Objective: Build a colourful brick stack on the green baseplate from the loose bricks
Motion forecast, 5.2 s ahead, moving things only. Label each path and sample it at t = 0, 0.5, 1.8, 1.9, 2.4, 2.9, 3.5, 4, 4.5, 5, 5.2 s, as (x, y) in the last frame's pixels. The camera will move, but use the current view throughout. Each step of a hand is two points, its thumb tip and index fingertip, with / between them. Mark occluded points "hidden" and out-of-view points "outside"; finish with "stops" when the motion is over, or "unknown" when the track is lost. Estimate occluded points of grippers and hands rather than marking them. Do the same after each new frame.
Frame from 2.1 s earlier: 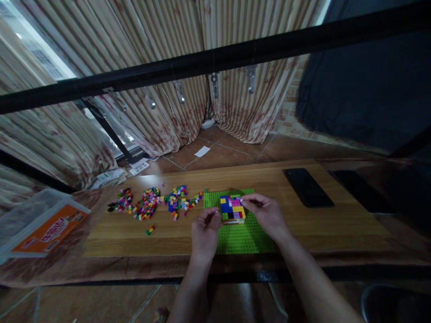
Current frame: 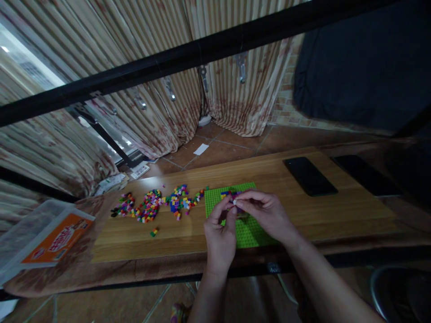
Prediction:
small white brick: (234, 202) (245, 197) (242, 197) hidden hidden hidden hidden hidden hidden hidden hidden
left hand: (235, 209)/(232, 198) (217, 205)/(214, 200) (222, 208)/(219, 202) (224, 208)/(218, 200) (227, 209)/(223, 202) (227, 206)/(227, 199) (196, 198)/(201, 196) (193, 202)/(196, 199) (203, 196)/(202, 194) (231, 204)/(229, 198) (236, 208)/(233, 201)
right hand: (238, 202)/(235, 201) (246, 197)/(246, 197) (239, 197)/(241, 196) (238, 196)/(241, 197) (236, 194)/(240, 197) (250, 188)/(248, 197) (253, 187)/(252, 192) (254, 188)/(253, 192) (255, 186)/(254, 192) (239, 207)/(232, 198) (236, 214)/(230, 208)

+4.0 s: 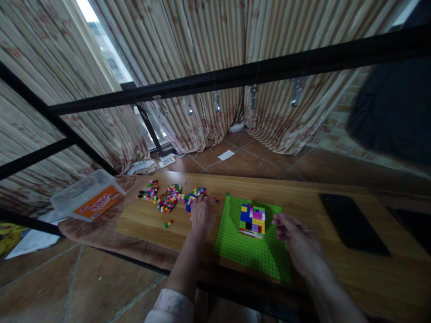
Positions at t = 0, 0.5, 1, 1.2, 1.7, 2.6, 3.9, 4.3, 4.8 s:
left hand: (209, 207)/(212, 204) (220, 205)/(220, 202) (249, 225)/(248, 218) (254, 231)/(252, 222) (236, 215)/(235, 215) (222, 211)/(221, 206) (259, 216)/(245, 203) (256, 216)/(244, 203) (237, 210)/(237, 205)
right hand: (278, 215)/(276, 218) (280, 214)/(277, 218) (258, 231)/(252, 219) (253, 237)/(247, 229) (277, 223)/(276, 219) (264, 222)/(262, 221) (263, 219)/(266, 220) (267, 218)/(268, 218) (270, 215)/(267, 216)

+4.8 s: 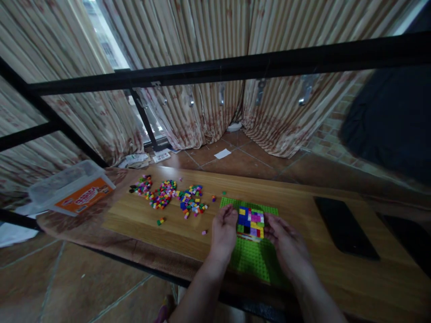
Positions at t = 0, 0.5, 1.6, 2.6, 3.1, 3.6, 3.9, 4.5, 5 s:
small light pink brick: (204, 232) (204, 232) (204, 232) (204, 232) (204, 232) (205, 232) (218, 229) (250, 220) (253, 220)
left hand: (235, 209)/(234, 204) (223, 194)/(227, 193) (256, 223)/(260, 222) (256, 219)/(242, 204) (215, 213)/(215, 210) (204, 235)/(204, 234) (208, 227)/(212, 228) (250, 222)/(258, 221) (251, 222)/(257, 216)

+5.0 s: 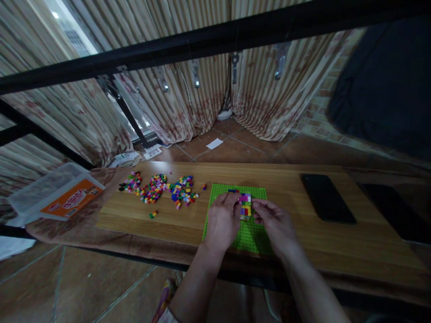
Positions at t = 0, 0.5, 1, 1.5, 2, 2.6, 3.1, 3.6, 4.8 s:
small magenta brick: (205, 187) (205, 187) (205, 187) (205, 187) (205, 187) hidden hidden (238, 202) (237, 200)
left hand: (238, 205)/(244, 198) (236, 205)/(241, 195) (239, 201)/(238, 191) (239, 199)/(227, 189) (218, 193)/(213, 188) (205, 189)/(209, 189) (217, 194)/(220, 192) (236, 204)/(241, 200) (230, 206)/(241, 201)

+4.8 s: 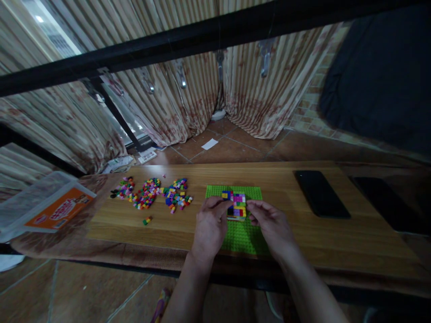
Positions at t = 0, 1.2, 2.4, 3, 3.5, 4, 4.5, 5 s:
small magenta brick: (232, 202) (214, 202) (217, 202) (225, 198) (227, 197) hidden hidden hidden
left hand: (225, 208)/(235, 202) (214, 199)/(214, 201) (216, 203)/(217, 201) (223, 206)/(228, 198) (224, 207)/(229, 194) (223, 208)/(224, 196) (223, 208)/(225, 198) (224, 207)/(231, 202)

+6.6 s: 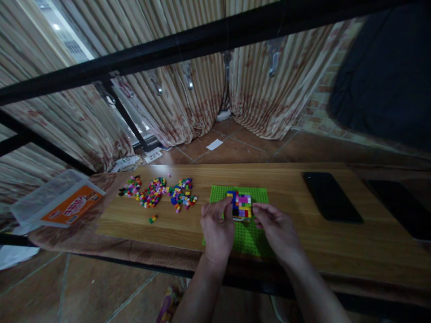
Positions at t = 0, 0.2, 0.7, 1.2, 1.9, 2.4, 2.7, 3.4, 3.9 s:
left hand: (229, 205)/(234, 201) (231, 206)/(235, 202) (230, 205)/(234, 202) (230, 205)/(231, 197) (232, 198)/(222, 191) (234, 200)/(227, 193) (205, 199)/(207, 192) (195, 198)/(200, 200) (226, 203)/(229, 202)

